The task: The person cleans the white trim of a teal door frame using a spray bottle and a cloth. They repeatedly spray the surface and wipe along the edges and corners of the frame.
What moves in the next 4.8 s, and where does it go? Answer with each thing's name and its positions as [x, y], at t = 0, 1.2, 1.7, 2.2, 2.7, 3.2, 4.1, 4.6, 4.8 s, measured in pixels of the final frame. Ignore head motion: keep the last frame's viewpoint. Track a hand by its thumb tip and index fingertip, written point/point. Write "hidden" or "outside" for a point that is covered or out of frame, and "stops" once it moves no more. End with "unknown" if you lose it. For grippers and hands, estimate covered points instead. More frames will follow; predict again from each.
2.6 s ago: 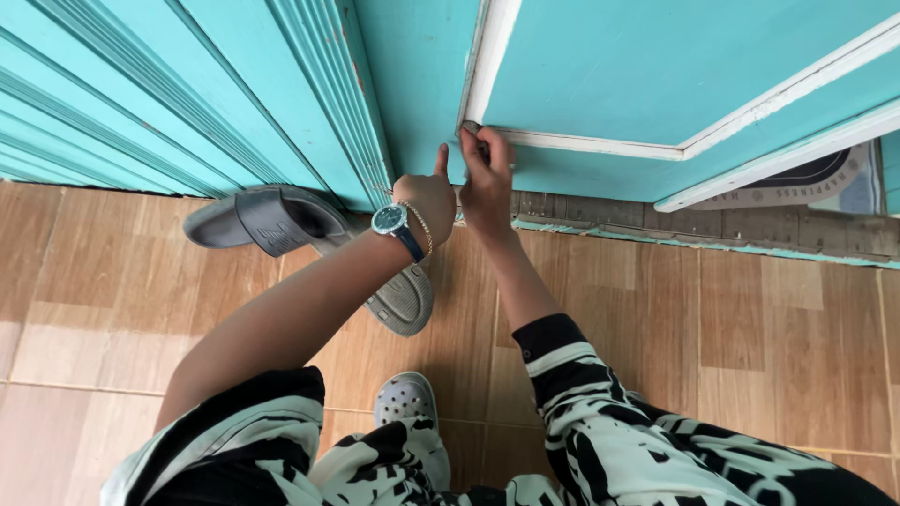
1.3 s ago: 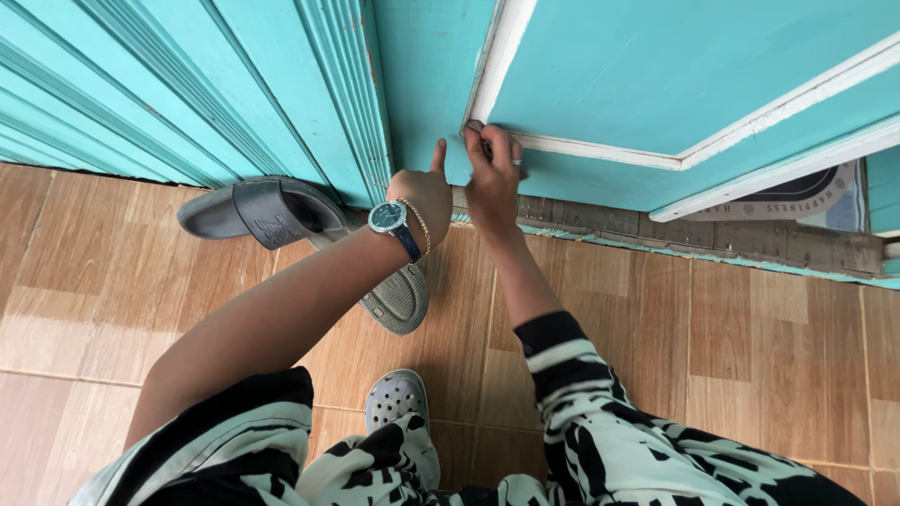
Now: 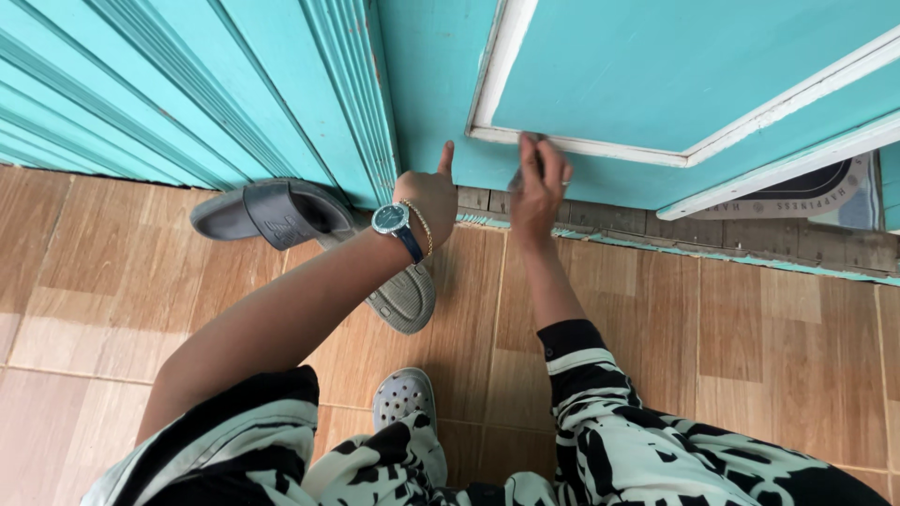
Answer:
gray cloth: [523, 166] [548, 148] [555, 149] [535, 147] [549, 164] [508, 146] [473, 151] [461, 152] [466, 137]
left hand: [424, 218]/[443, 146] [429, 220]/[455, 147] [432, 218]/[453, 150] [434, 220]/[450, 153] [423, 221]/[440, 150] [420, 220]/[439, 158] [424, 215]/[430, 185] [409, 215]/[420, 139] [414, 214]/[419, 136]
right hand: [524, 163]/[522, 136] [538, 148]/[534, 137] [560, 159]/[550, 142] [536, 170]/[528, 145] [549, 163]/[545, 140] [510, 159]/[505, 138] [481, 159]/[470, 133] [480, 147]/[479, 121] [483, 126]/[491, 104]

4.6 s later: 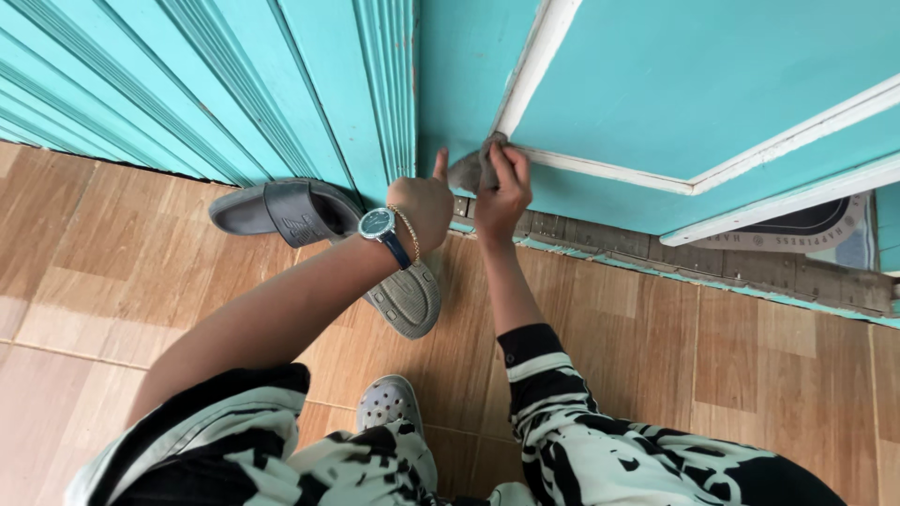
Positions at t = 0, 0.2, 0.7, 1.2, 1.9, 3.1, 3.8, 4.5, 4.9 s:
gray cloth: [475, 166] [481, 152] [487, 147] [505, 169] [487, 172] [499, 121] [493, 143] [491, 170] [460, 229]
small white spray bottle: hidden hidden hidden [477, 174] [473, 170] [463, 137] [463, 129] [464, 123] [467, 122]
left hand: [423, 222]/[437, 152] [428, 221]/[437, 149] [457, 194]/[452, 138] [494, 196]/[486, 149] [490, 175]/[481, 157] [474, 145]/[472, 110] [474, 140]/[470, 106] [472, 137]/[470, 98] [473, 138]/[473, 93]
right hand: [494, 162]/[494, 137] [498, 143]/[506, 123] [496, 145]/[503, 128] [536, 148]/[506, 139] [526, 148]/[488, 142] [503, 129]/[506, 112] [457, 163]/[477, 140] [460, 178]/[475, 156] [469, 180]/[471, 175]

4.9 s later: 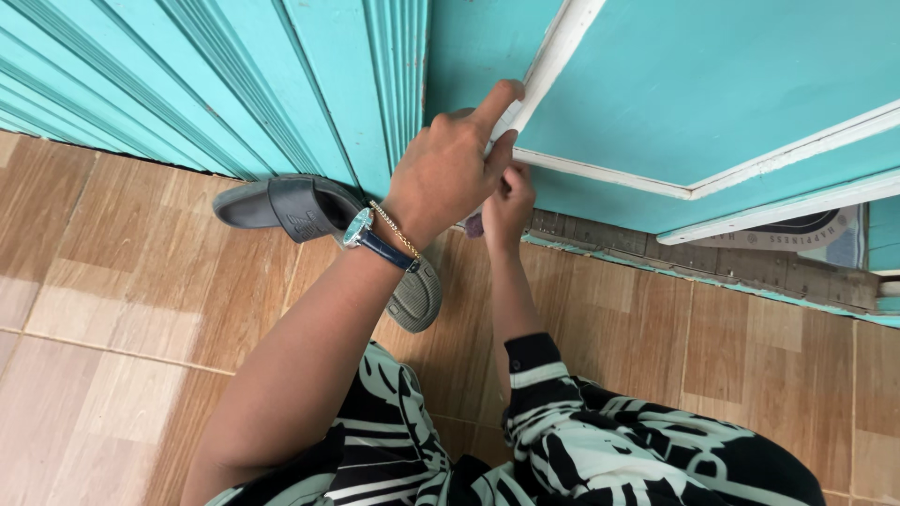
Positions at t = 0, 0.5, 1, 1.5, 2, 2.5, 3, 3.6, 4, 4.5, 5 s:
gray cloth: [478, 221] [517, 168] [521, 158] [526, 149] [527, 138] [518, 159] [509, 179] [514, 149] [506, 165] [506, 154] [505, 145]
small white spray bottle: [506, 119] [506, 123] [510, 116] [504, 120] [505, 118] [506, 116] [502, 113] [495, 106] stops
left hand: [512, 136]/[515, 89] [515, 136]/[515, 93] [512, 131]/[516, 89] [515, 132]/[514, 86] [510, 135]/[513, 87] [511, 129]/[514, 83] [506, 129]/[507, 82] [501, 120]/[500, 73] [502, 120]/[502, 75] [503, 120]/[500, 78] [500, 121]/[497, 81]
right hand: [489, 171]/[491, 165] [482, 166]/[499, 147] [457, 179]/[498, 151] [481, 169]/[507, 144] [483, 164]/[514, 139] [481, 172]/[509, 145] [486, 178]/[496, 161] [502, 176]/[501, 151] [505, 181]/[498, 154] [492, 184]/[498, 147] [487, 175]/[500, 142]

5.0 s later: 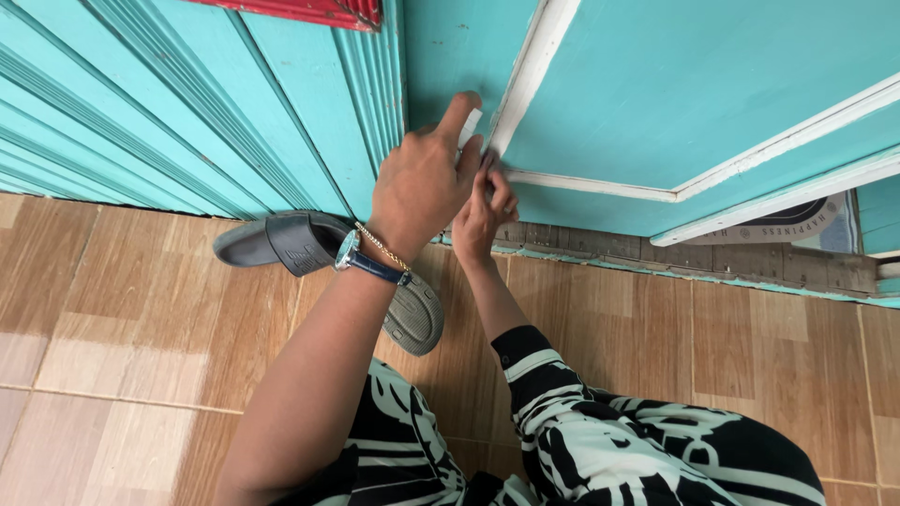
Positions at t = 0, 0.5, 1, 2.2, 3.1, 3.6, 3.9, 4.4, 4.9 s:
gray cloth: [488, 162] [496, 145] [498, 131] hidden [504, 155] [493, 160] stops
small white spray bottle: [468, 128] [472, 129] [480, 130] [481, 143] [430, 204] [410, 228] stops
left hand: [478, 141]/[471, 105] [481, 142]/[475, 102] [483, 144]/[477, 105] [483, 159]/[480, 118] [485, 191]/[484, 176] [459, 227]/[450, 195] [456, 241]/[447, 213] [453, 233]/[439, 185] [458, 240]/[444, 209]
right hand: [474, 191]/[482, 159] [479, 165]/[476, 161] [486, 155]/[493, 138] [449, 199]/[476, 167] [477, 173]/[496, 166] [497, 166]/[502, 159] [500, 161]/[505, 154] [488, 161]/[507, 145] [478, 164]/[504, 143]

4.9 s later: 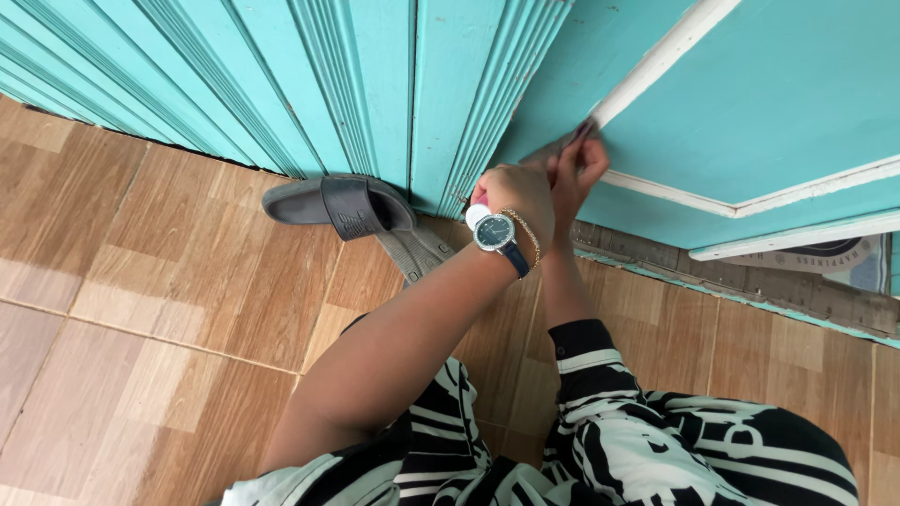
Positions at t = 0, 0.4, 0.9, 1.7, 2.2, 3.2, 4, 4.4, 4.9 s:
gray cloth: [568, 141] [553, 153] [560, 151] [566, 135] [563, 138] [567, 137] [589, 107] [579, 125] [568, 134]
left hand: [522, 224]/[511, 191] [523, 231]/[550, 143] [522, 194]/[520, 174] [521, 189]/[522, 173] [525, 189]/[523, 172] [530, 182]/[527, 169] [532, 184]/[534, 170] [529, 178]/[535, 157] [530, 180]/[533, 159]
right hand: [554, 149]/[586, 131] [538, 158]/[570, 134] [528, 175]/[560, 146] [562, 154]/[578, 128] [555, 159]/[568, 139] [556, 159]/[574, 133] [574, 131]/[598, 101] [565, 141]/[592, 114] [549, 159]/[571, 130]

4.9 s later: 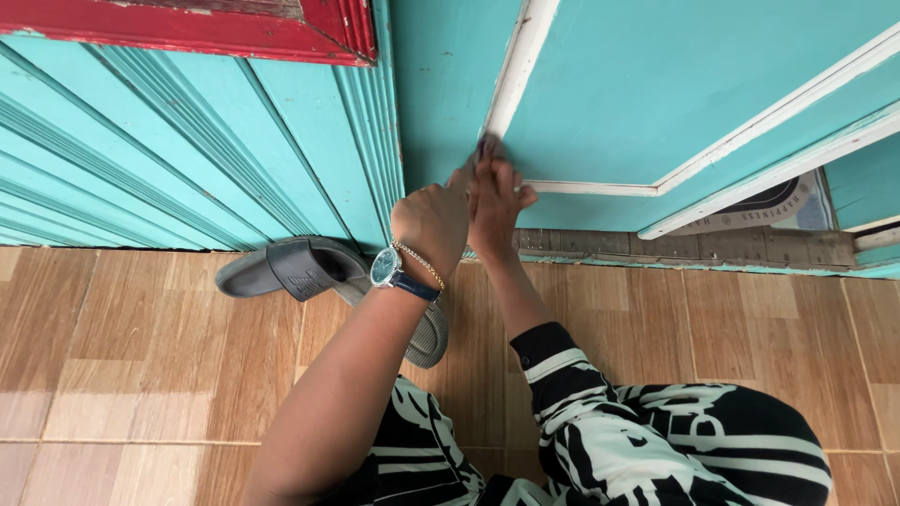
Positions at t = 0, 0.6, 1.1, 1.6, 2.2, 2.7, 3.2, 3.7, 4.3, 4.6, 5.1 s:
gray cloth: [480, 155] [484, 136] [480, 154] [477, 150] [480, 138] [482, 125] [496, 111] [502, 99] [490, 126] [490, 132] [494, 144]
left hand: [452, 205]/[451, 185] [454, 200]/[454, 188] [447, 206]/[448, 185] [450, 199]/[447, 188] [443, 202]/[446, 185] [439, 200]/[444, 181] [459, 160]/[450, 133] stops
right hand: [468, 181]/[481, 150] [470, 166]/[489, 134] [476, 172]/[481, 150] [470, 173]/[476, 152] [493, 151]/[499, 116] [495, 130]/[508, 96] [490, 133]/[508, 100] [486, 133]/[517, 91] [488, 139]/[514, 105] [497, 119]/[509, 97] [512, 117]/[516, 100]

